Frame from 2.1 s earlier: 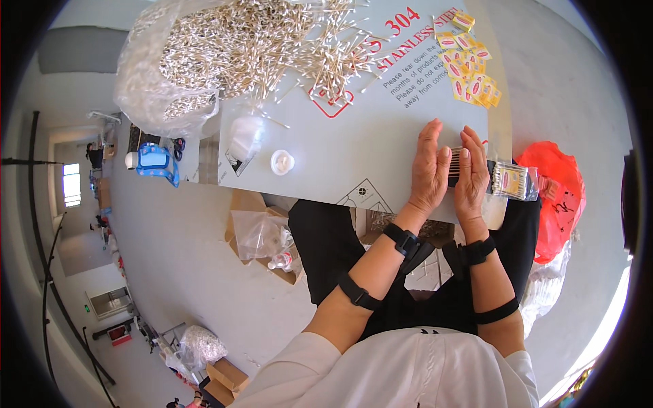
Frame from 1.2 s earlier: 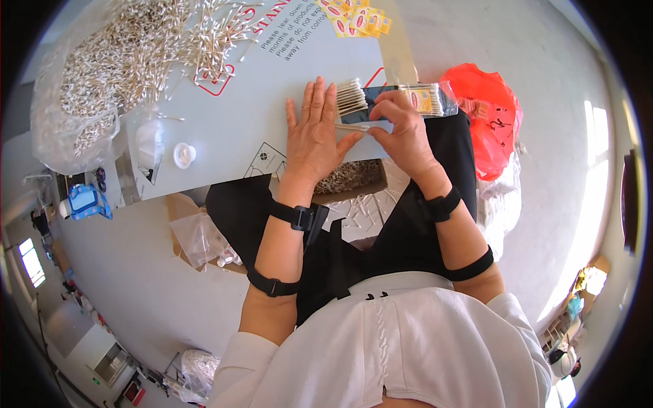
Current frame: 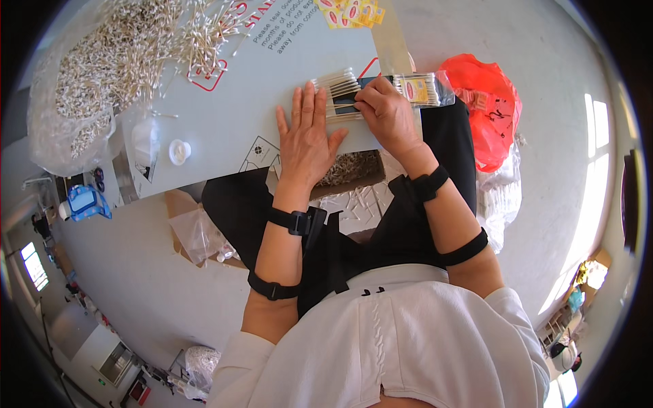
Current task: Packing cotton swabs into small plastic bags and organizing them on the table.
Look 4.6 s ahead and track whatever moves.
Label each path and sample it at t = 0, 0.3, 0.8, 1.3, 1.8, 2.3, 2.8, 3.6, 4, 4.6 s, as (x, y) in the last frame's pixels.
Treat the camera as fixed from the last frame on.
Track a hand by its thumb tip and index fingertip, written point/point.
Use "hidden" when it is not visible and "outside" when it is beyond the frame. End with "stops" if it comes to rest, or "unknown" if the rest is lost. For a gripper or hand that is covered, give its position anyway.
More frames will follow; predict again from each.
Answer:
right hand: (360, 105)/(359, 98) (358, 105)/(361, 101) (361, 108)/(361, 106) (355, 110)/(358, 109) (372, 99)/(367, 89) (373, 90)/(370, 72) (377, 87)/(371, 71) (368, 113)/(372, 108) (367, 113)/(371, 109) (372, 110)/(375, 105)

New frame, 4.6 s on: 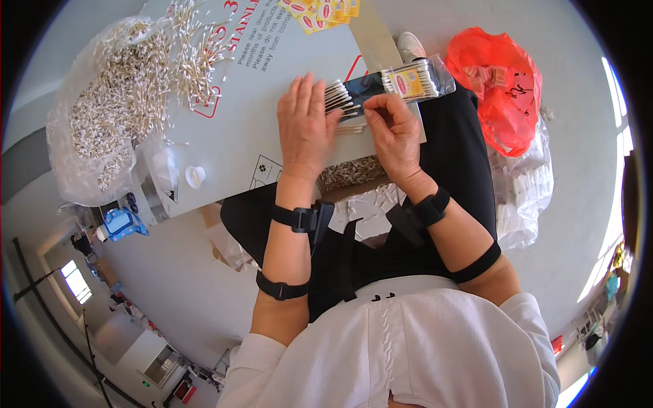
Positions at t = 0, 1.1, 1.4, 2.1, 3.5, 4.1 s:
left hand: (334, 112)/(321, 86) (350, 115)/(313, 79) (358, 120)/(322, 83) (348, 111)/(315, 78) (359, 131)/(325, 88) (361, 131)/(324, 89)
right hand: (367, 111)/(369, 106) (357, 83)/(353, 77) (353, 79)/(351, 76) (355, 62)/(346, 52) (368, 112)/(367, 109) (365, 102)/(365, 96)

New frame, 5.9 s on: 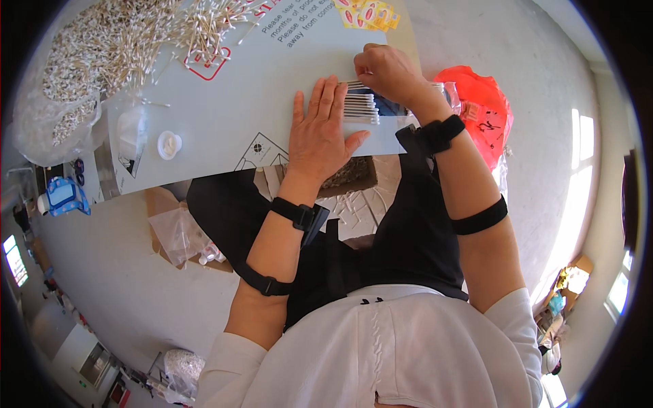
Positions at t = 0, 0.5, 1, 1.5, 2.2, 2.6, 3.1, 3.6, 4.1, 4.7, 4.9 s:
bunch of cotton swabs: (357, 106) (356, 106) (353, 99) (359, 97) (397, 97) (390, 96) (398, 97) hidden hidden hidden hidden
bunch of cotton swabs: hidden hidden hidden hidden hidden hidden hidden hidden hidden (291, 70) (303, 64)
single cotton swab: (350, 83) (337, 57) (337, 57) (337, 57) (337, 57) (337, 57) (337, 57) (337, 57) (328, 65) (334, 71) (321, 90)
left hand: (364, 132)/(342, 83) (362, 131)/(340, 85) (354, 124)/(339, 83) (363, 126)/(347, 82) (404, 124)/(388, 78) (385, 88)/(357, 57) (389, 81)/(372, 56) (357, 81)/(344, 58) (210, 71)/(197, 51) (277, 80)/(272, 57) (292, 75)/(289, 68)
right hand: (362, 71)/(366, 71) (364, 79)/(357, 62) (368, 119)/(361, 94) (369, 116)/(366, 93) (411, 92)/(414, 70) (450, 87)/(447, 77) (433, 81)/(423, 71) (449, 82)/(459, 74) (340, 80)/(336, 61) (333, 77)/(329, 53) (334, 95)/(333, 85)

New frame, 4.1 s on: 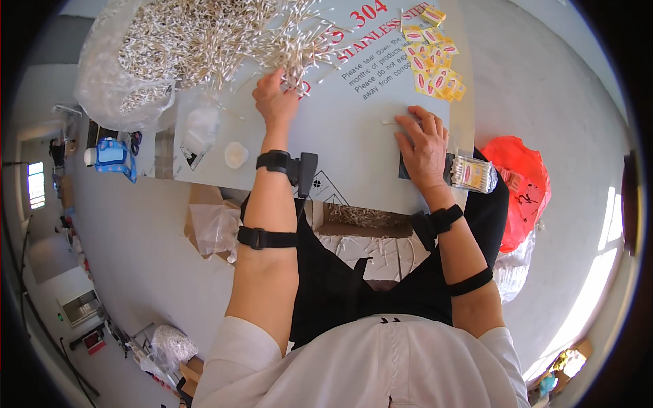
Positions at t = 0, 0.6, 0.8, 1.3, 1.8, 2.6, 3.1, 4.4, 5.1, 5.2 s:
bunch of cotton swabs: hidden (360, 117) (372, 114) (365, 114) (357, 114) (360, 113) (373, 105) (383, 125) (380, 133) (379, 133)
single cotton swab: (394, 122) (398, 130) (383, 144) (375, 149) (376, 148) (376, 147) (377, 148) hidden hidden hidden
left hand: (285, 93)/(276, 70) (345, 122)/(346, 100) (360, 120)/(358, 114) (304, 91)/(304, 82) (329, 78)/(334, 67) (339, 107)/(344, 101) (360, 92)/(360, 87) (365, 110)/(364, 106) (362, 106)/(361, 99) (351, 112)/(352, 106)
right hand: (401, 136)/(402, 118) (396, 132)/(397, 110) (393, 149)/(394, 141) (387, 152)/(390, 144) (387, 152)/(391, 149) (386, 153)/(390, 149) (385, 153)/(389, 151) (403, 137)/(403, 116) stops

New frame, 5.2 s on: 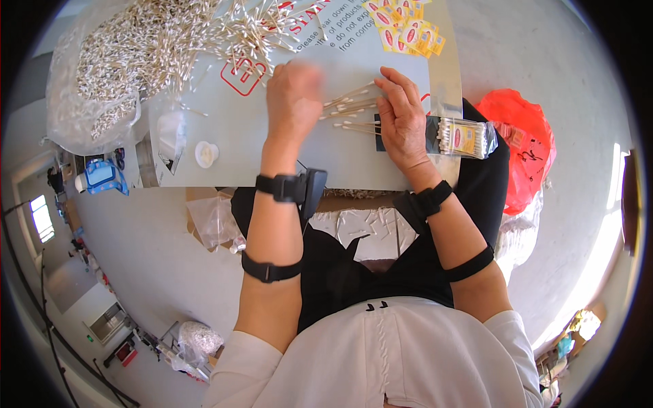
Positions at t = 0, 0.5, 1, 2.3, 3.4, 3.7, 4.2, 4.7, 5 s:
bunch of cotton swabs: (349, 105) (341, 108) (340, 101) (364, 98) (355, 102) (358, 104) stops
left hand: (318, 86)/(317, 80) (317, 123)/(314, 115) (298, 98)/(293, 94) (351, 72)/(354, 55) (314, 74)/(303, 51) (311, 77)/(313, 53) (309, 78)/(316, 54) (311, 80)/(313, 57) (350, 108)/(340, 74)
right hand: (382, 101)/(378, 79) (365, 107)/(360, 90) (364, 109)/(360, 92) (389, 97)/(392, 65) (386, 82)/(387, 61) (388, 81)/(387, 61) (385, 78)/(384, 58) (386, 83)/(389, 63) (391, 133)/(393, 89)

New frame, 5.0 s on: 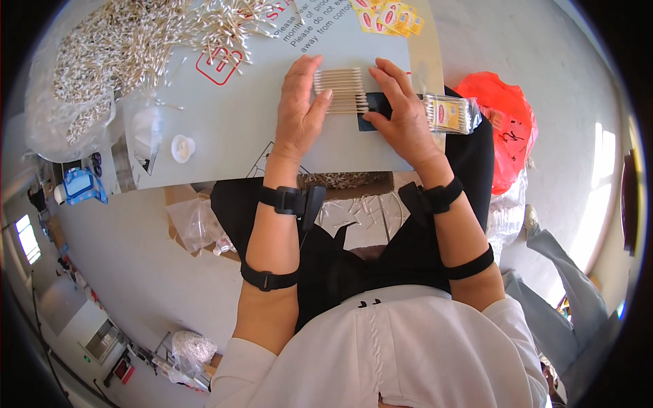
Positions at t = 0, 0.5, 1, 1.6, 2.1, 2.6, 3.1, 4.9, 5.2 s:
bunch of cotton swabs: (340, 91) (343, 90) (345, 90) (347, 89) (348, 89) (349, 90) (350, 91) (352, 105) (371, 111)
single cotton swab: hidden hidden hidden hidden hidden hidden (351, 83) (333, 55) (333, 55)
left hand: (330, 90)/(318, 57) (313, 61)/(307, 41) (348, 109)/(319, 61) (361, 127)/(334, 76) unknown
right hand: (373, 115)/(372, 69) (360, 65)/(362, 45) (383, 86)/(382, 72) (374, 106)/(372, 100) (372, 100)/(370, 93) (372, 93)/(369, 86) (371, 86)/(366, 82) (377, 75)/(369, 58) (394, 83)/(386, 65)

